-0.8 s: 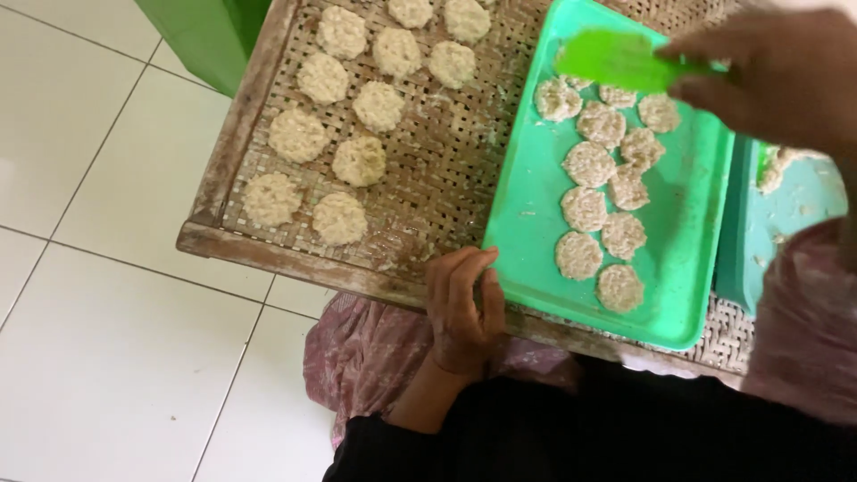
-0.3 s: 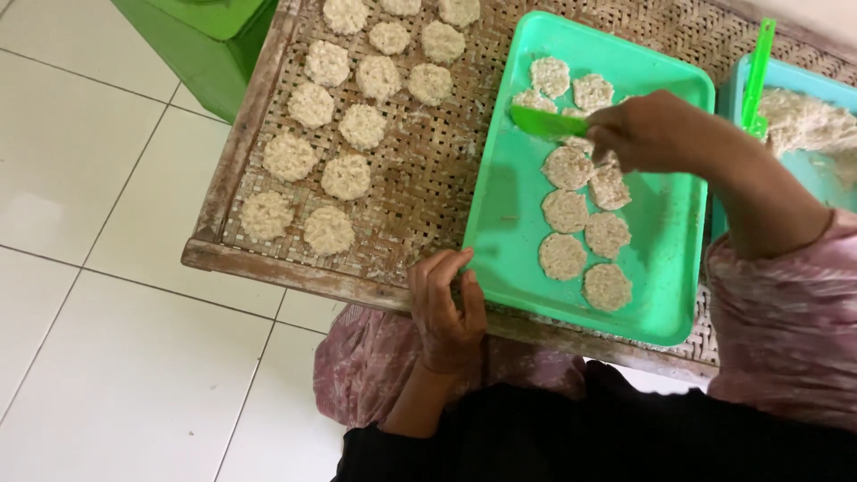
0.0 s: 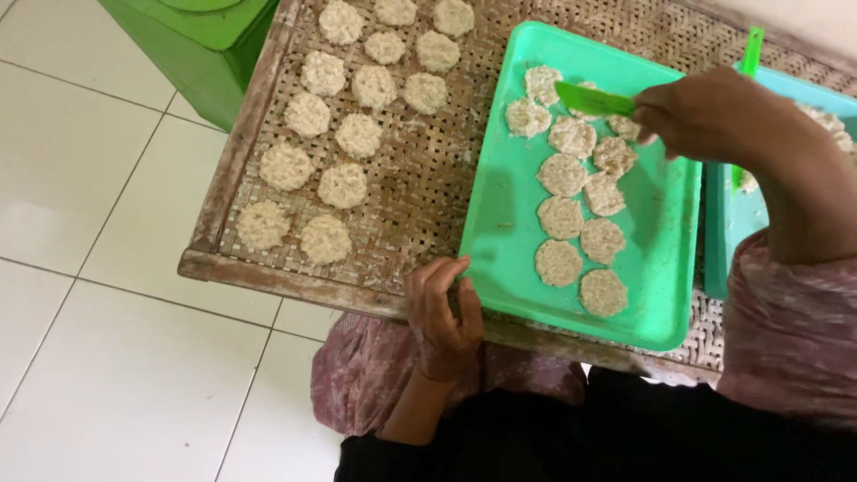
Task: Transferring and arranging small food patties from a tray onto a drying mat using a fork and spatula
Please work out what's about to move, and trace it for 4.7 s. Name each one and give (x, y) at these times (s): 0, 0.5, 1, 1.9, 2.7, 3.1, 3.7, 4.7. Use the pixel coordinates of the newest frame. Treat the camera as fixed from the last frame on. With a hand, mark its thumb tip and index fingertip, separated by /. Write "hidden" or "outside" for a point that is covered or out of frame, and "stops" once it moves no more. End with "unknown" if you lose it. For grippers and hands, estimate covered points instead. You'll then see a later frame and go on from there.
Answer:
green plastic spatula: (605, 102) (594, 99) (574, 101) (551, 94) (554, 122) (576, 98) (585, 91) (595, 104)
right hand: (637, 117)/(643, 136) (627, 114)/(632, 134) (608, 105)/(600, 93) (591, 93)/(588, 87) (607, 92)/(584, 96) (620, 81)/(605, 72) (626, 84)/(614, 70) (651, 98)/(652, 97)

